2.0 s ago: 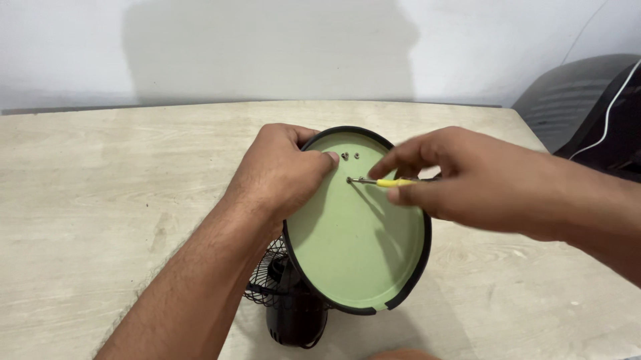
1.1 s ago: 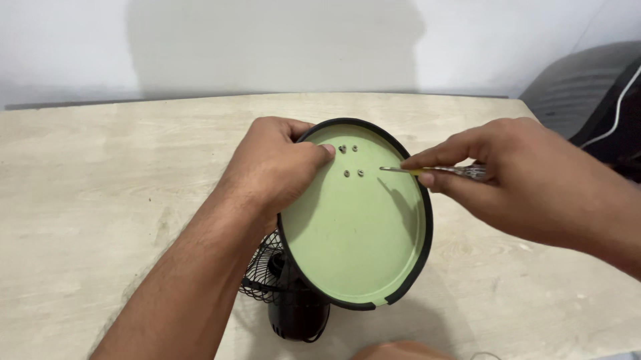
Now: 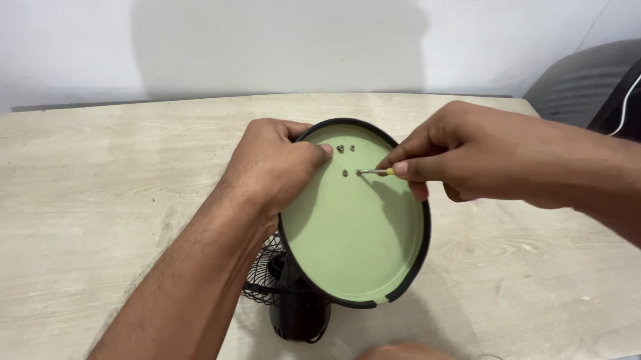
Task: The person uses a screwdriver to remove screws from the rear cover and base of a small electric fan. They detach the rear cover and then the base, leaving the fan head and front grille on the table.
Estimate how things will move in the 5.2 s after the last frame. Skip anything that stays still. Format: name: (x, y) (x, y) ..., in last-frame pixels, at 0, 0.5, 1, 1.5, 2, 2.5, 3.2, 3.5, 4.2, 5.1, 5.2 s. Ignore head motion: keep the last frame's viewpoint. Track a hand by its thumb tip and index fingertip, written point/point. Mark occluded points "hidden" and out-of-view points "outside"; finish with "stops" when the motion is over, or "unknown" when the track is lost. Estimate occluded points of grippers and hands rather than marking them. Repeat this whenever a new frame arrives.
small black electric fan: (337, 230) (339, 234) (339, 235) (335, 236) (339, 240) (341, 238) (340, 243) (347, 242) (345, 163) (289, 202) (285, 195)
yellow screwdriver with red cap: (399, 171) (410, 148) (411, 158) (402, 161) (420, 132) (399, 152) (411, 159) (404, 132) (451, 239) (390, 283) (383, 278)
left hand: (326, 150)/(323, 150) (332, 152)/(330, 153) (332, 150)/(327, 151) (333, 151)/(333, 155) (338, 157)/(336, 156) (336, 157)/(333, 155) (333, 145)/(327, 159) (303, 154)/(337, 184) (345, 128)/(354, 110) (216, 201)/(233, 223) (245, 225)/(245, 240)
right hand: (402, 174)/(396, 178) (425, 162)/(407, 151) (419, 169)/(402, 156) (418, 170)/(404, 160) (427, 143)/(418, 134) (412, 164)/(401, 151) (422, 150)/(424, 158) (384, 164)/(386, 141) (413, 256)/(399, 231) (355, 242)/(355, 254) (349, 247)/(352, 252)

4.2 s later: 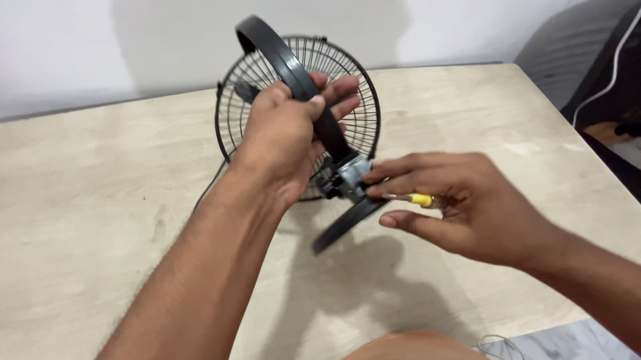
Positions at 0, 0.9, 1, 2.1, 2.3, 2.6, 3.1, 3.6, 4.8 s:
small black electric fan: (316, 135) (271, 182) (268, 176) (255, 183) (254, 178) (256, 176) (256, 178) stops
yellow screwdriver with red cap: (426, 201) (378, 254) (371, 250) (304, 231) (305, 223) (309, 233) (286, 250) (283, 258) (306, 227)
left hand: (314, 99)/(322, 80) (197, 187)/(217, 208) (231, 209)/(234, 225) (265, 281)/(253, 264) (266, 277)/(255, 258) (266, 274)/(256, 258) (266, 274)/(262, 255) (269, 273)/(258, 257) (275, 266)/(272, 257)
right hand: (390, 222)/(374, 198) (342, 217)/(343, 229) (336, 222)/(340, 227) (309, 235)/(303, 226) (309, 222)/(304, 217) (315, 234)/(311, 229) (287, 250)/(279, 240) (292, 259)/(281, 249) (305, 228)/(305, 218)

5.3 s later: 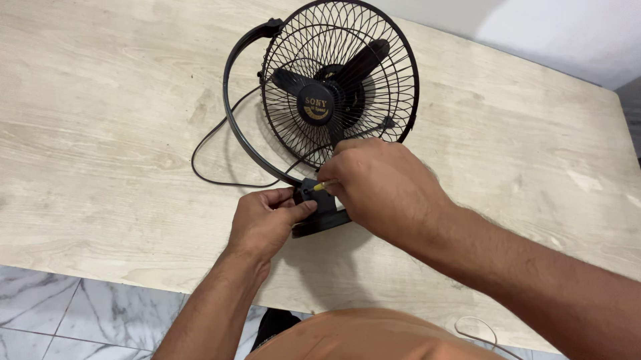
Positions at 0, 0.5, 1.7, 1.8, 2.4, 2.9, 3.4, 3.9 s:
yellow screwdriver with red cap: (324, 185) (321, 181) (336, 178) (371, 167) (358, 178) (360, 182) (348, 182) (354, 171)
left hand: (313, 208)/(311, 200) (315, 205)/(312, 201) (313, 206)/(305, 199) (316, 205)/(286, 191) (322, 207)/(303, 195) (326, 204)/(302, 194) stops
right hand: (336, 188)/(326, 182) (327, 168)/(336, 173) (346, 169)/(348, 174) (376, 175)/(368, 168) (362, 185)/(355, 171) (366, 190)/(357, 175) (364, 186)/(344, 176) (363, 170)/(356, 162)

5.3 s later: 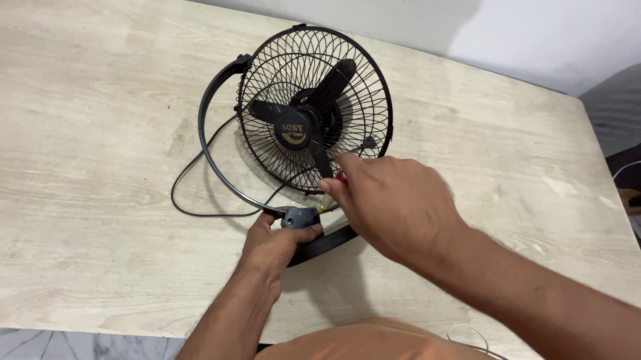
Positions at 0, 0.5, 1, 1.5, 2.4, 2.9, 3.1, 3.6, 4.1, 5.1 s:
yellow screwdriver with red cap: (330, 196) (338, 204) (338, 207) (342, 206) (335, 202) (339, 201) (346, 207) (347, 204) (338, 198) (336, 206)
right hand: (319, 183)/(342, 170) (345, 198)/(353, 192) (344, 209)/(335, 193) (354, 210)/(345, 195) (328, 199)/(368, 208) (346, 195)/(351, 182) (358, 203)/(358, 195) (345, 190)/(367, 197) (341, 199)/(349, 195) (340, 204)/(349, 206)

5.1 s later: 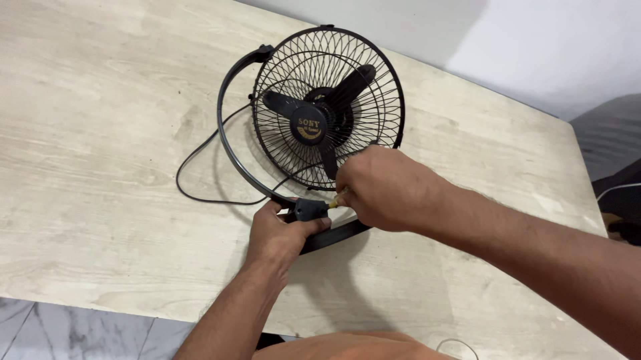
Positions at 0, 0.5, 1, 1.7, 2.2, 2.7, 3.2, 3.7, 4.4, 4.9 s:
small black electric fan: (316, 136) (308, 136) (317, 141) (318, 137) (315, 136) (317, 144) (319, 149) (320, 142) (327, 140) (396, 90)
yellow screwdriver with red cap: (340, 200) (344, 201) (355, 195) (341, 199) (318, 204) (355, 168) (431, 127) (402, 87) (410, 107) (477, 84)
left hand: (328, 225)/(303, 210) (324, 223)/(301, 209) (312, 225)/(307, 215) (302, 221)/(299, 209) (299, 222)/(296, 207) (301, 215)/(289, 203) (263, 116)/(243, 120) (254, 107)/(248, 122) (251, 94)/(245, 109) (319, 6)/(319, 53)
right hand: (344, 198)/(352, 201) (344, 191)/(354, 198) (359, 192)/(368, 194) (352, 206)/(347, 197) (339, 205)/(326, 199) (369, 168)/(370, 174) (446, 126)/(415, 134) (360, 105)/(396, 87) (385, 101)/(390, 100) (489, 63)/(458, 75)

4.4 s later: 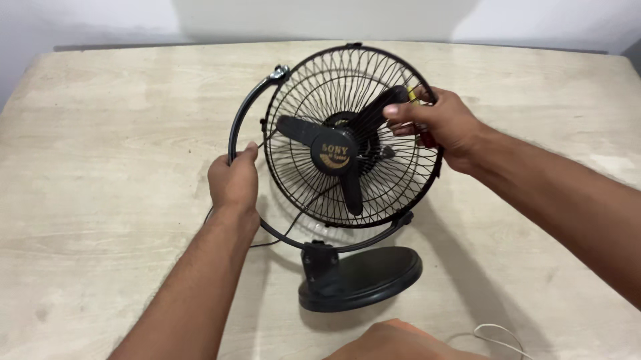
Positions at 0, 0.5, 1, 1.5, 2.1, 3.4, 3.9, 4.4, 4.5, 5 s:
small black electric fan: (339, 168) (394, 110) (380, 129) (348, 176) (377, 173) (348, 180) (343, 184) (339, 180) stops
yellow screwdriver with red cap: (418, 112) (485, 81) (471, 142) (438, 164) (476, 177) (389, 107) (392, 114) (416, 121) (412, 124) (410, 116)
left hand: (253, 144)/(253, 158) (286, 61)/(306, 88) (360, 73)/(326, 82) (313, 199)/(277, 153) (324, 94)/(339, 135) (375, 129)/(371, 130) (371, 127)/(362, 135) (363, 121)/(356, 128) stops
right hand: (387, 116)/(394, 107) (491, 60)/(460, 72) (467, 151)/(444, 130) (427, 191)/(408, 146) (488, 158)/(445, 161) (378, 133)/(389, 118) (398, 121)/(396, 122) (415, 123)/(405, 110) (419, 130)/(416, 118) (419, 119)/(414, 112)

